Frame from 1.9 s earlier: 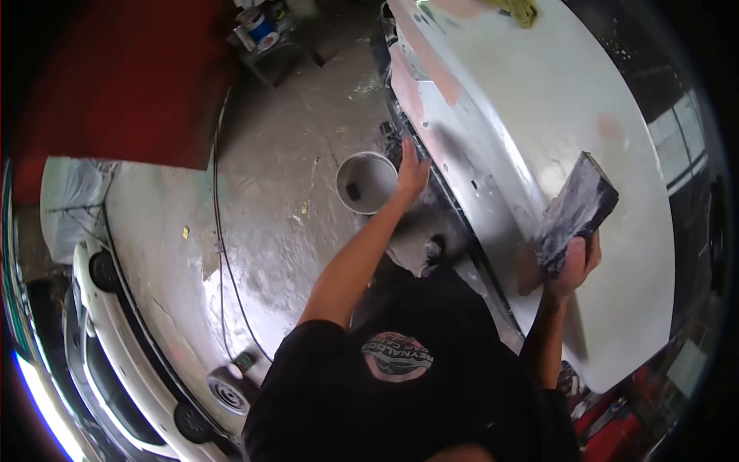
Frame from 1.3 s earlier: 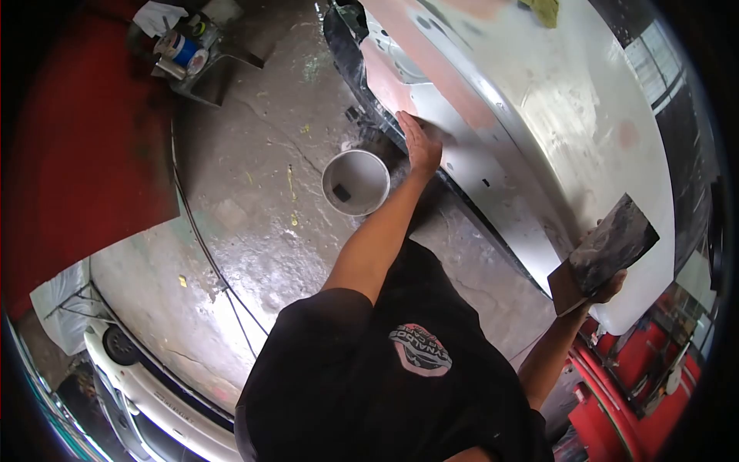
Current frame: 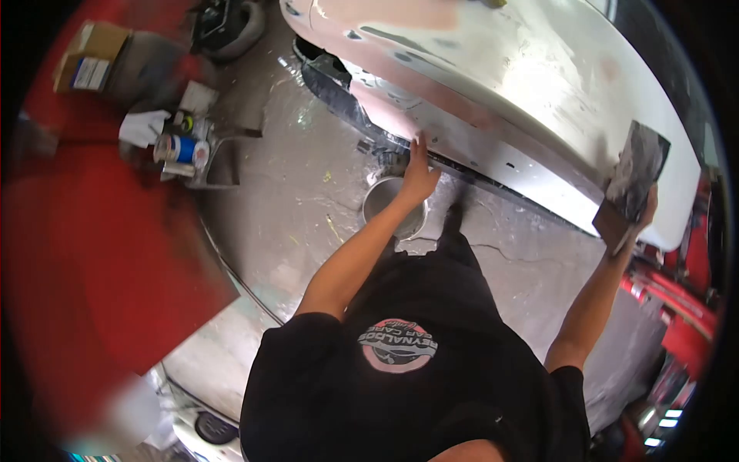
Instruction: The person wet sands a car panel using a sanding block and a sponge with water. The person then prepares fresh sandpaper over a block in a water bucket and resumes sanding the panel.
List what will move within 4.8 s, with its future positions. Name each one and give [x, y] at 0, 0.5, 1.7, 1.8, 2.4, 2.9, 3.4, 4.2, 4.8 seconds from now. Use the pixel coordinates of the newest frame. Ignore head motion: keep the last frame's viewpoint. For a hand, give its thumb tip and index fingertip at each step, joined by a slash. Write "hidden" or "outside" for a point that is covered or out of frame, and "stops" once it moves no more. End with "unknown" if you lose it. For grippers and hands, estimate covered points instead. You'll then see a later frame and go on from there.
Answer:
brown wooden sanding block: [620, 206] [615, 196] [376, 252] [363, 248] [315, 208] [337, 162] [370, 117] [393, 127] [412, 134]
black sandpaper sheet with yellow backing: [639, 171] [638, 162] [386, 253] [370, 248] [317, 207] [348, 160] [381, 111] [398, 118] [419, 124]
left hand: [435, 168]/[416, 132] [397, 151]/[398, 113] outside outside outside [490, 17]/[517, 28] [497, 15]/[518, 26] stops
right hand: [653, 186]/[630, 158] [640, 178]/[640, 156] [393, 256]/[399, 258] [380, 253]/[386, 254] [328, 213]/[339, 218] [347, 156]/[365, 170] [370, 108]/[387, 124] [384, 113]/[404, 127] [402, 120]/[420, 132]

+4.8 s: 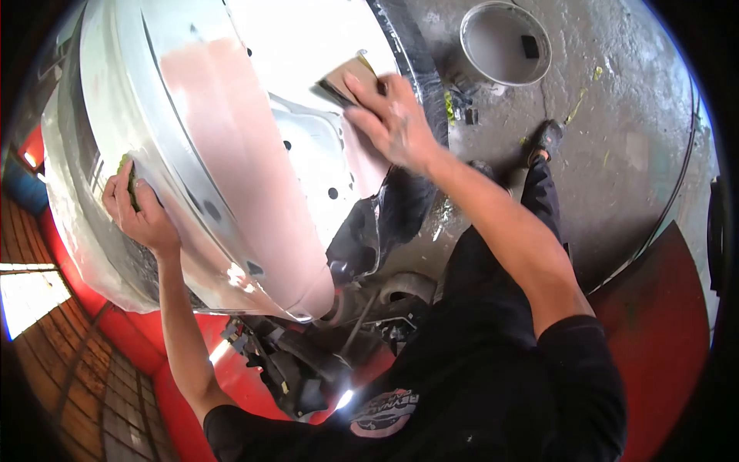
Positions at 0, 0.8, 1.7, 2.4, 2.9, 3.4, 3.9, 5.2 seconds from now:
brown wooden sanding block: [360, 90] [372, 119] [369, 129] [351, 101] [401, 61] [375, 118] [370, 77] [358, 114]
black sandpaper sheet with yellow backing: [338, 94] [352, 120] [351, 134] [330, 112] [385, 60] [356, 120] [349, 81] [339, 128]
right hand: [352, 116]/[349, 83] [366, 142]/[366, 106] [362, 161]/[369, 117] [347, 134]/[348, 89] [387, 78]/[403, 50] [370, 144]/[366, 105] [366, 104]/[368, 71] [358, 154]/[349, 112]

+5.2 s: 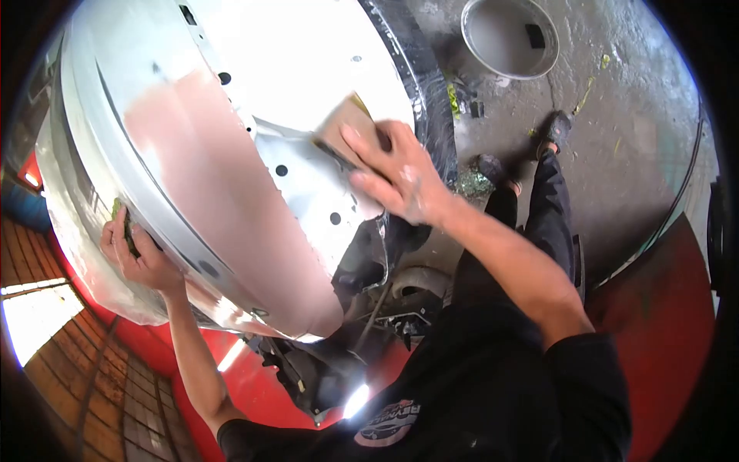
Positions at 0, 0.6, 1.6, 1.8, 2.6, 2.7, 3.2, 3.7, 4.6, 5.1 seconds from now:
brown wooden sanding block: [356, 136] [337, 121] [391, 158] [338, 120] [367, 152] [342, 122] [371, 159] [340, 120] stops
black sandpaper sheet with yellow backing: [336, 154] [317, 139] [377, 174] [319, 137] [352, 172] [325, 141] [356, 179] [324, 139] [328, 142] [322, 140]
right hand: [358, 180]/[345, 136] [346, 162]/[328, 116] [395, 198]/[390, 149] [349, 169]/[336, 119] [370, 188]/[359, 141] [349, 164]/[338, 114] [370, 196]/[363, 148] [351, 163]/[333, 117] [358, 158]/[331, 115] [358, 165]/[337, 121]

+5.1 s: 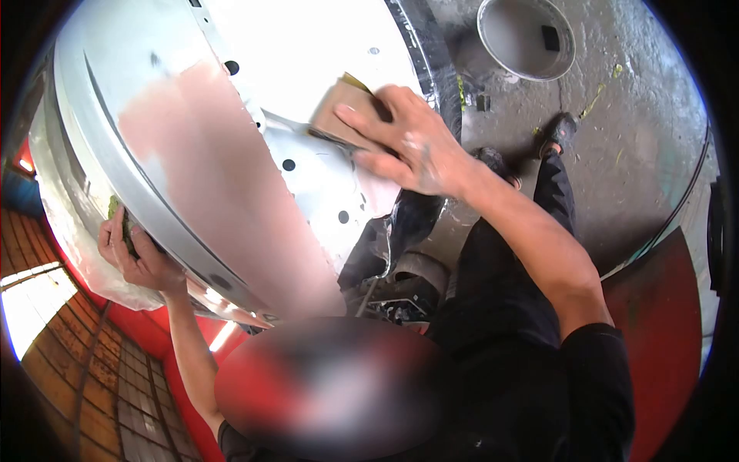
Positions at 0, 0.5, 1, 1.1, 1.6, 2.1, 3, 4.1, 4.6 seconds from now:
brown wooden sanding block: [352, 117] [381, 147] [401, 171] [372, 155] [375, 155] [354, 126] [362, 128] [524, 32] [523, 29]
black sandpaper sheet with yellow backing: [336, 139] [365, 168] [387, 192] [353, 174] [356, 175] [333, 146] [344, 149] [521, 28] [525, 31]
left hand: [134, 228]/[124, 206] [132, 228]/[124, 207] [132, 228]/[123, 206] [130, 227]/[123, 207] [128, 224]/[120, 208] [131, 224]/[122, 207] [134, 230]/[125, 207] [156, 178]/[141, 168] [157, 169]/[143, 160]
right hand: [374, 168]/[353, 119] [382, 184]/[369, 137] [402, 216]/[399, 162] [373, 202]/[365, 147] [370, 193]/[365, 138] [361, 176]/[349, 118] [373, 172]/[355, 117] [522, 36]/[526, 19] [531, 31]/[532, 27]

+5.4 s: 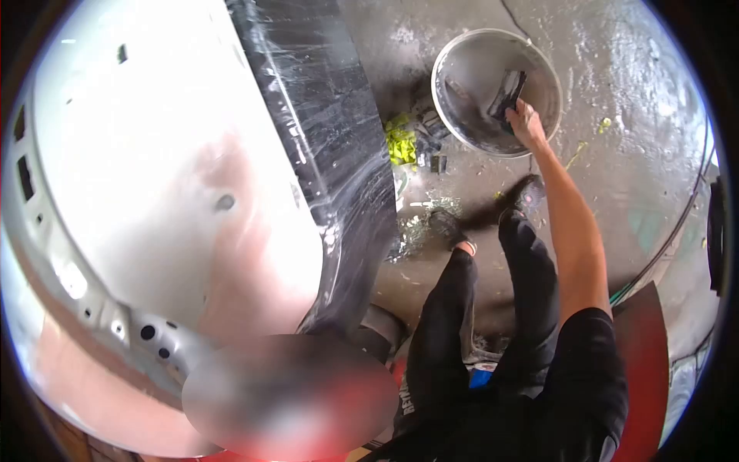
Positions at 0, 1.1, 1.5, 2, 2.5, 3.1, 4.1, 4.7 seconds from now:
black sandpaper sheet with yellow backing: [508, 92] [311, 458] outside outside outside outside outside outside
small green and black sanding block: [507, 118] outside outside outside outside outside outside outside
left hand: [72, 345]/[59, 334] outside/[344, 451] outside outside outside [322, 454]/[313, 441] outside outside
right hand: [507, 110]/[512, 111] outside outside outside outside outside outside outside

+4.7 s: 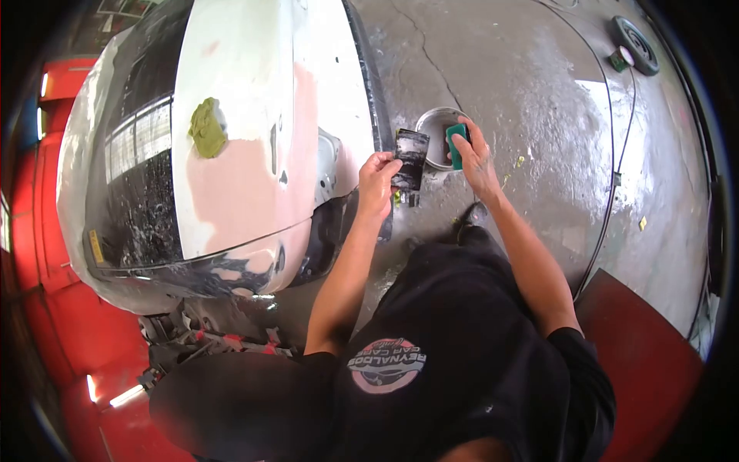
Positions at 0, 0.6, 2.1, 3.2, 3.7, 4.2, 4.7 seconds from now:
black sandpaper sheet with yellow backing: [409, 159] [411, 170] [423, 151] [384, 182] [392, 149] [360, 145] [357, 131]
small green and black sanding block: [457, 146] [427, 170] [429, 151] [381, 181] [387, 148] [357, 146] [353, 131]
left hand: [400, 162]/[396, 156] [393, 167]/[393, 158] [414, 164]/[412, 152] [377, 197]/[354, 159] [346, 149]/[334, 128] [225, 112]/[222, 98] [225, 111]/[225, 95]
right hand: [452, 139]/[454, 124] [423, 180]/[419, 153] [428, 168]/[436, 138] [382, 207]/[383, 176] [384, 160]/[386, 142] [348, 158]/[352, 140] [350, 147]/[349, 130]

